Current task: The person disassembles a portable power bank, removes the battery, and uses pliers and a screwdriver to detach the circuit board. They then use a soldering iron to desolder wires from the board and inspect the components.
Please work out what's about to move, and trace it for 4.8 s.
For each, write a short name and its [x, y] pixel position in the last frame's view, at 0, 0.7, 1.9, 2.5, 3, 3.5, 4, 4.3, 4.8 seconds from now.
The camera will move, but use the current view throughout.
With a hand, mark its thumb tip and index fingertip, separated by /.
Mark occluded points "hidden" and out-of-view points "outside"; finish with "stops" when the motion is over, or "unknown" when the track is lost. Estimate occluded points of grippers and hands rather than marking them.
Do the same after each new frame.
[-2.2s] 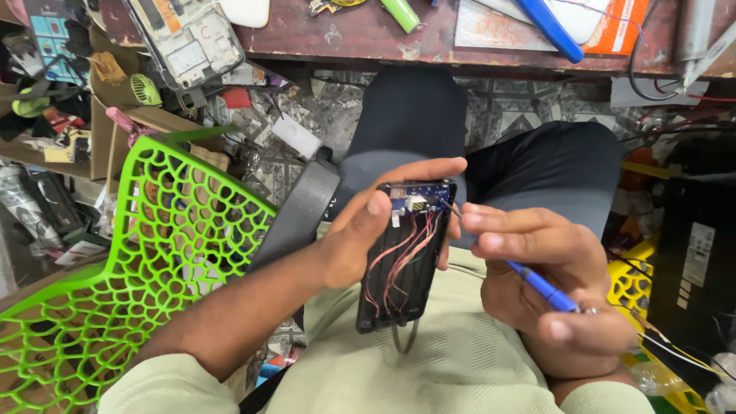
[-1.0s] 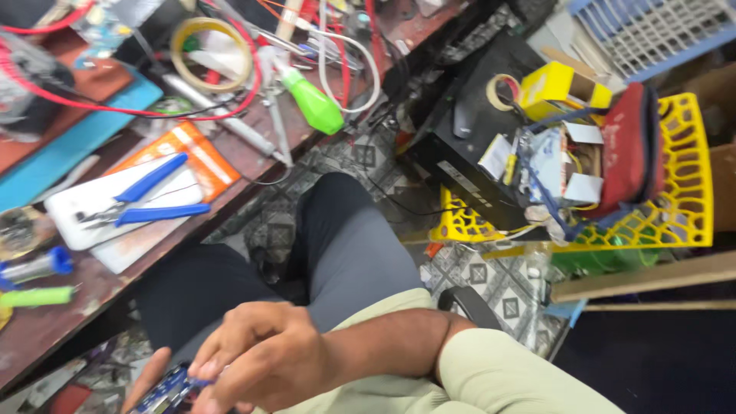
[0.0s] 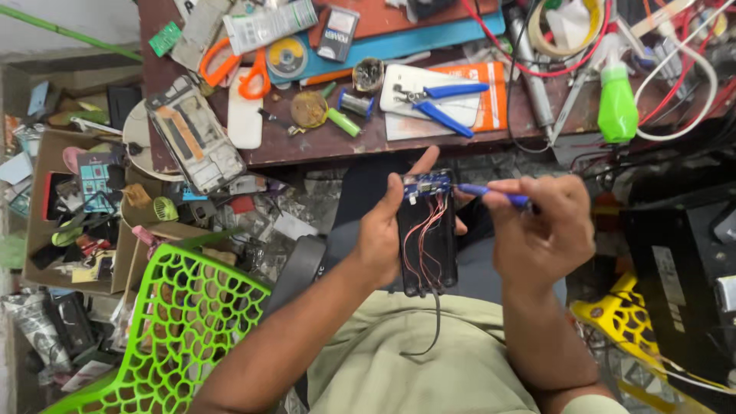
black power bank casing: [428, 236] [406, 197] [426, 110] [423, 111] [418, 113] [421, 114] [421, 114] [421, 115] [422, 122]
blue circuit board with wires: [427, 184] [404, 154] [421, 63] [416, 63] [415, 63] [422, 67] stops
blue precision screwdriver: [495, 194] [447, 148] [470, 33] [481, 38] [488, 41] [489, 35] [428, 63] [423, 65] [415, 65]
left hand: [386, 177]/[431, 155] [364, 138]/[427, 130] [378, 51]/[431, 39] [374, 53]/[429, 39] [367, 49]/[427, 40] [381, 55]/[431, 37] [384, 56]/[433, 35] [383, 55]/[432, 33] [388, 59]/[436, 38]
right hand: [481, 192]/[515, 183] [448, 150]/[470, 138] [470, 35]/[488, 5] [440, 57]/[446, 51] [461, 32]/[468, 33] [501, 28]/outside [438, 62]/[449, 48] [435, 66]/[446, 53] [411, 73]/[430, 53]

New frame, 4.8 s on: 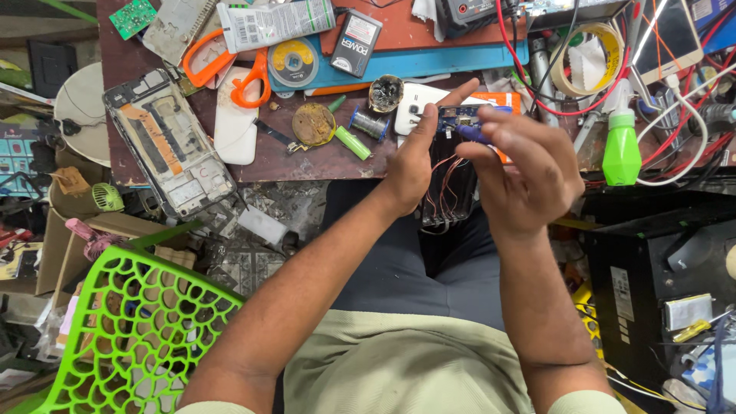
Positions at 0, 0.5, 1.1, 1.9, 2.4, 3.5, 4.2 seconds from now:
black power bank casing: [451, 173] [448, 170] [449, 173] [448, 169] [446, 168] [445, 167] [435, 141]
blue precision screwdriver: [476, 135] [462, 127] [476, 129] [461, 124] [459, 121] [471, 124] [421, 216]
left hand: [425, 103]/[475, 85] [419, 101]/[468, 87] [417, 103]/[466, 88] [419, 100]/[468, 88] [421, 101]/[469, 87] [397, 99]/[469, 90] [391, 92]/[458, 89]
right hand: [467, 139]/[500, 129] [471, 118]/[481, 120] [468, 130]/[492, 118] [448, 124]/[484, 117] [458, 117]/[488, 116] [470, 136]/[515, 116] [436, 129]/[425, 120]

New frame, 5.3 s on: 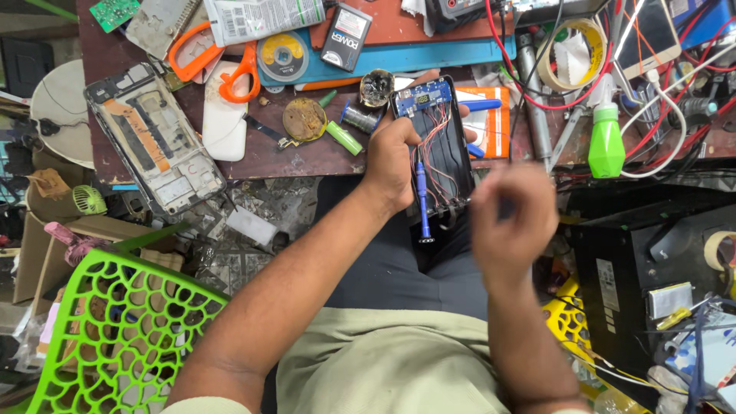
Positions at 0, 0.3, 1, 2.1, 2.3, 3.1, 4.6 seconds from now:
black power bank casing: [435, 147] [436, 152] [402, 142] [407, 175] [432, 165] [425, 131] [431, 160]
blue circuit board with wires: [421, 97] [427, 102] [395, 106] [396, 119] [433, 111] [554, 141] [489, 140]
blue precision screwdriver: [421, 190] [416, 189] [423, 225] [441, 161] [511, 150] [581, 175] [518, 174]
left hand: [417, 133]/[438, 72] [410, 118]/[443, 74] [374, 105]/[410, 90] [382, 94]/[429, 85] [393, 92]/[449, 87] [376, 109]/[413, 60] [481, 149]/[468, 126]
right hand: [469, 180]/[488, 178] [434, 229]/[427, 225] [409, 237]/[418, 236] [444, 135]/[449, 119] [483, 134]/[500, 109] [549, 155]/[570, 142] [472, 158]/[500, 142]

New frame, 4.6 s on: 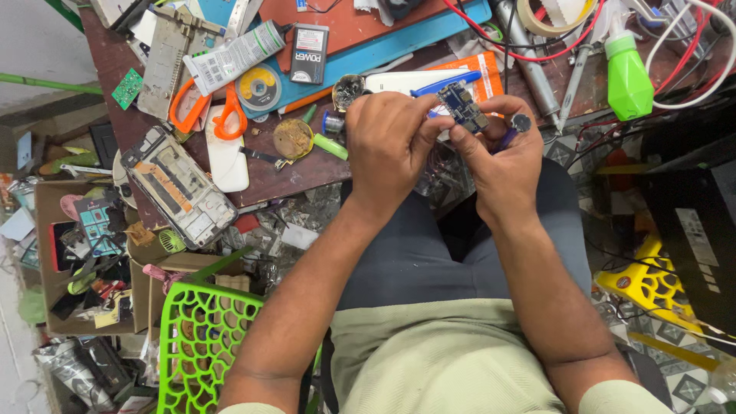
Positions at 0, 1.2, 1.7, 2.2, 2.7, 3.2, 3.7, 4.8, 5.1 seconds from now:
black power bank casing: [403, 144] [362, 137] [348, 167] [364, 176] [350, 178] [350, 181] [352, 182] [370, 178] [381, 173]
blue circuit board with wires: [463, 107] [453, 104] [448, 100] [451, 89] [473, 73] [477, 71] [481, 74] [514, 65] [525, 63]
blue precision screwdriver: [509, 135] [509, 138] [509, 135] [511, 120] [526, 110] [527, 111] [529, 113] [548, 114] [555, 111]
left hand: [450, 119]/[434, 99] [424, 121]/[425, 126] [418, 125]/[422, 127] [416, 109]/[425, 111] [407, 101]/[419, 97] [402, 100]/[417, 96] [402, 98]/[417, 94] [428, 133]/[435, 100] [426, 136]/[435, 109]
right hand: [454, 130]/[483, 105] [449, 125]/[479, 104] [454, 121]/[471, 85] [463, 107]/[478, 80] [479, 94]/[496, 69] [484, 92]/[501, 68] [487, 92]/[505, 68] [521, 91]/[537, 72] [528, 87]/[545, 70]

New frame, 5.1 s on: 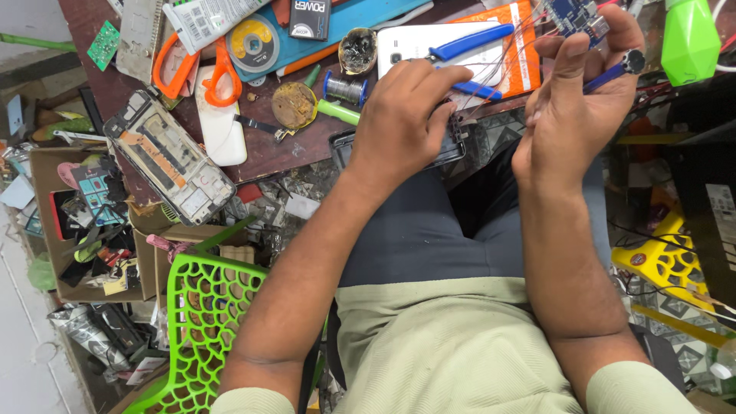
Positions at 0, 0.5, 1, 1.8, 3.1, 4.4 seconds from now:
black power bank casing: [397, 147] [431, 146] [442, 167] [486, 230] [455, 175] [257, 106]
blue circuit board with wires: [575, 16] [590, 23] [594, 28] hidden [573, 3] [446, 42]
blue precision screwdriver: [606, 76] [614, 71] [618, 74] [622, 64] [614, 57] [505, 69]
left hand: [451, 105]/[464, 73] [430, 107]/[440, 99] [441, 114]/[458, 86] [489, 137]/[499, 111] [441, 137]/[446, 71] [430, 51]/[410, 52]
right hand: [578, 46]/[597, 25] [594, 42]/[608, 25] [600, 47]/[615, 26] [586, 28]/[608, 15] [575, 20]/outside [444, 66]/[471, 32]

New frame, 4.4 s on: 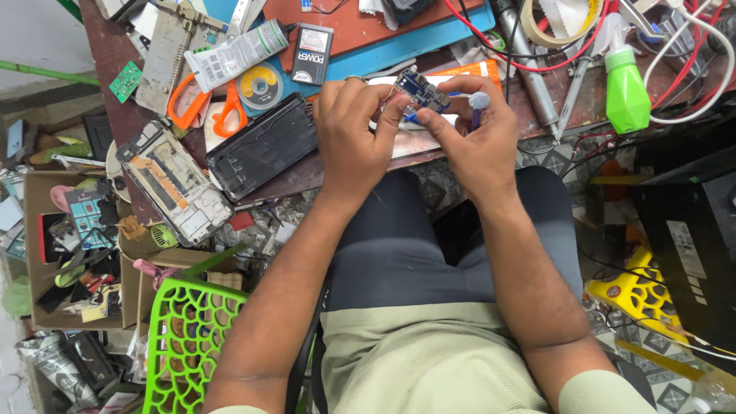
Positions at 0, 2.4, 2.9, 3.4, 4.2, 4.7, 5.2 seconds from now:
blue circuit board with wires: [422, 92] [405, 70] [412, 78] [415, 75] [414, 67] [413, 67] [417, 77]
blue precision screwdriver: [476, 115] [429, 58] stops
black-handled soldering iron: hidden hidden [518, 125] [464, 140] [468, 101] [462, 85] [475, 84]
left hand: [408, 99]/[392, 99] [393, 71]/[382, 79] [397, 88]/[390, 81] [399, 82]/[391, 80] [400, 73]/[389, 68] [401, 75]/[391, 66] [401, 82]/[393, 70]

